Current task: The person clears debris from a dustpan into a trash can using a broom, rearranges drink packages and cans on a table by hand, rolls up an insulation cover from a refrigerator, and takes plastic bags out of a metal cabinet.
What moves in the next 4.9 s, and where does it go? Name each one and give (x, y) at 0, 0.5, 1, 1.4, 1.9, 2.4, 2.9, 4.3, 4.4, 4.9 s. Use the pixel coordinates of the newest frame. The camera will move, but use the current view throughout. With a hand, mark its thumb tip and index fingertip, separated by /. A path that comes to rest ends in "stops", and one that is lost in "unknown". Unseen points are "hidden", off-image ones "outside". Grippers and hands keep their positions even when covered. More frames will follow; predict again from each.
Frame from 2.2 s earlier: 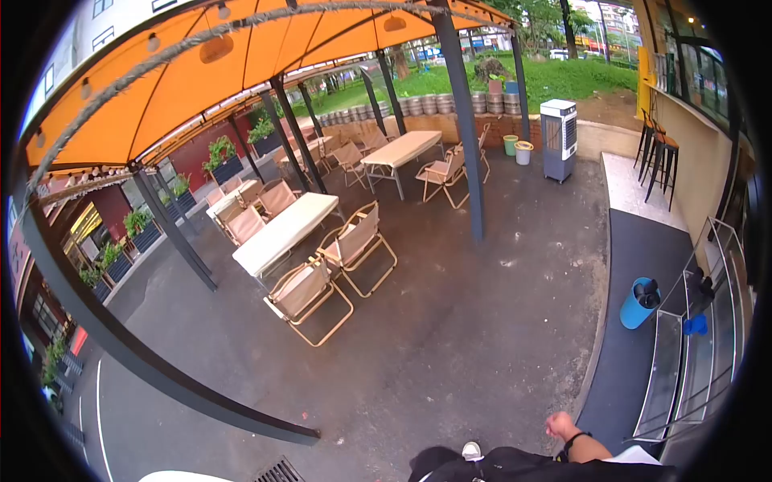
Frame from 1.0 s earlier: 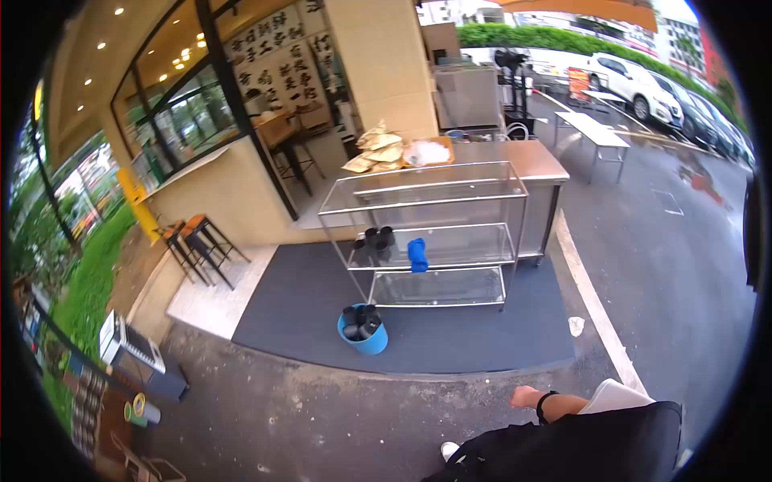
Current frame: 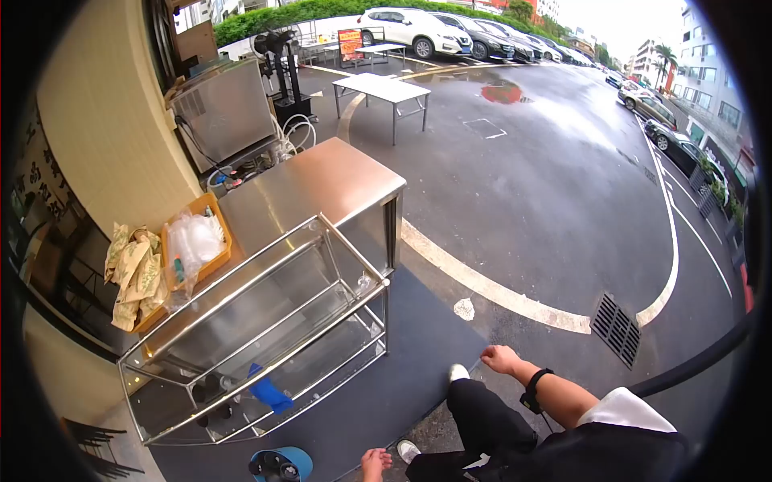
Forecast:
stainless steel sliding cabinet door: hidden (369, 232) (356, 247) (346, 259) (320, 265) stops
bundle of black plastic bags: hidden hidden hidden hidden hidden hidden (347, 270) (381, 283) (381, 288) (389, 281)
left hand: (379, 450)/(384, 451) (419, 391)/(427, 394) (425, 321)/(431, 322) (405, 312)/(407, 312) (409, 318)/(402, 318) (411, 326)/(403, 326) (408, 323)/(400, 323) (396, 297)/(392, 295) (402, 298)/(398, 297) (384, 303)/(387, 302)
right hand: (483, 359)/(483, 358) (406, 247)/(404, 237) (379, 241)/(376, 233) (360, 267)/(348, 263) (344, 258)/(341, 253) (334, 269)/(331, 264) (350, 271)/(348, 264) (384, 271)/(383, 268) (374, 278)/(375, 272) (395, 274)/(388, 279)

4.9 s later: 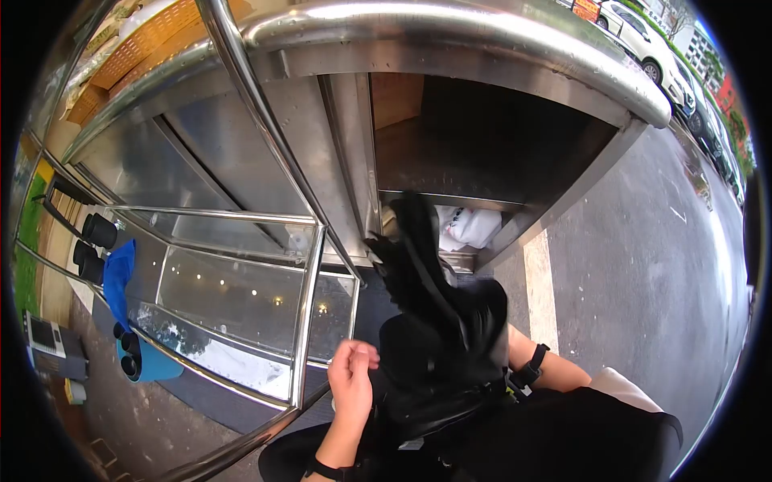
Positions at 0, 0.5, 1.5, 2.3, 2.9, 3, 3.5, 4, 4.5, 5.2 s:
bundle of black plastic bags: (434, 307) (392, 315) (393, 322) (369, 317) (275, 315) (264, 324) (316, 335) (320, 274) (362, 276) (368, 319)
single black plastic bag: hidden hidden hidden (477, 360) (437, 310) (431, 309) (470, 277) (521, 277) (466, 312) (484, 327)
left hand: (370, 350)/(381, 350) (394, 341)/(368, 320) (389, 350)/(373, 334) (340, 338)/(337, 330) (285, 386)/(292, 391) (278, 389)/(281, 391) (331, 479)/(230, 440) unknown
right hand: (459, 306)/(437, 301) (414, 329)/(417, 300) (414, 337)/(415, 313) (496, 335)/(501, 327) (434, 355)/(435, 318) (436, 334)/(441, 315) (474, 303)/(477, 284) (549, 260)/(554, 244) (471, 375)/(460, 350) (381, 367)/(409, 350)

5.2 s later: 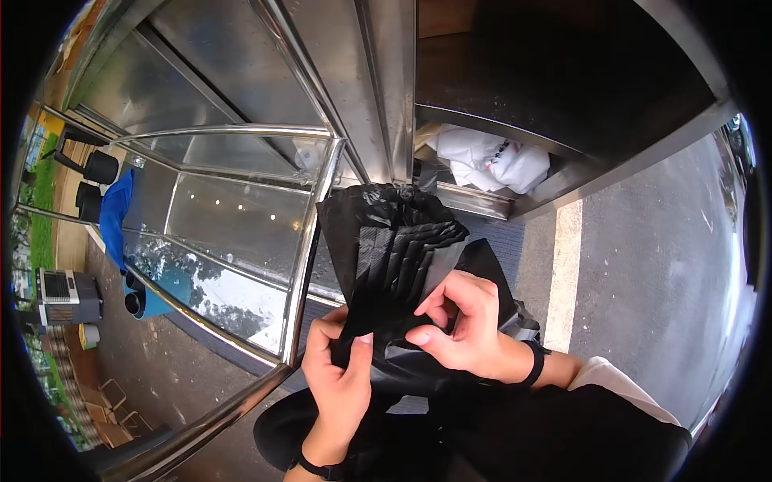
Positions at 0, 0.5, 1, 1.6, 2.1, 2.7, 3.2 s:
bundle of black plastic bags: (386, 265) (402, 253) (382, 257) (395, 249) (367, 253) (330, 254) (328, 317)
single black plastic bag: (497, 289) (497, 289) (497, 289) (497, 289) (497, 289) (497, 289) (559, 323)
single black plastic bag: hidden hidden (451, 274) (453, 278) (455, 282) (486, 257) (533, 293)
left hand: (367, 332)/(353, 336) (375, 326)/(357, 327) (351, 311)/(352, 312) (369, 317)/(367, 325) (338, 305)/(343, 305) (269, 340)/(258, 310) (292, 343)/(295, 308)
right hand: (395, 334)/(433, 313) (422, 282)/(457, 299) (456, 284)/(454, 269) (423, 300)/(457, 292) (504, 282)/(506, 281) (505, 332)/(515, 260) (536, 332)/(526, 310)

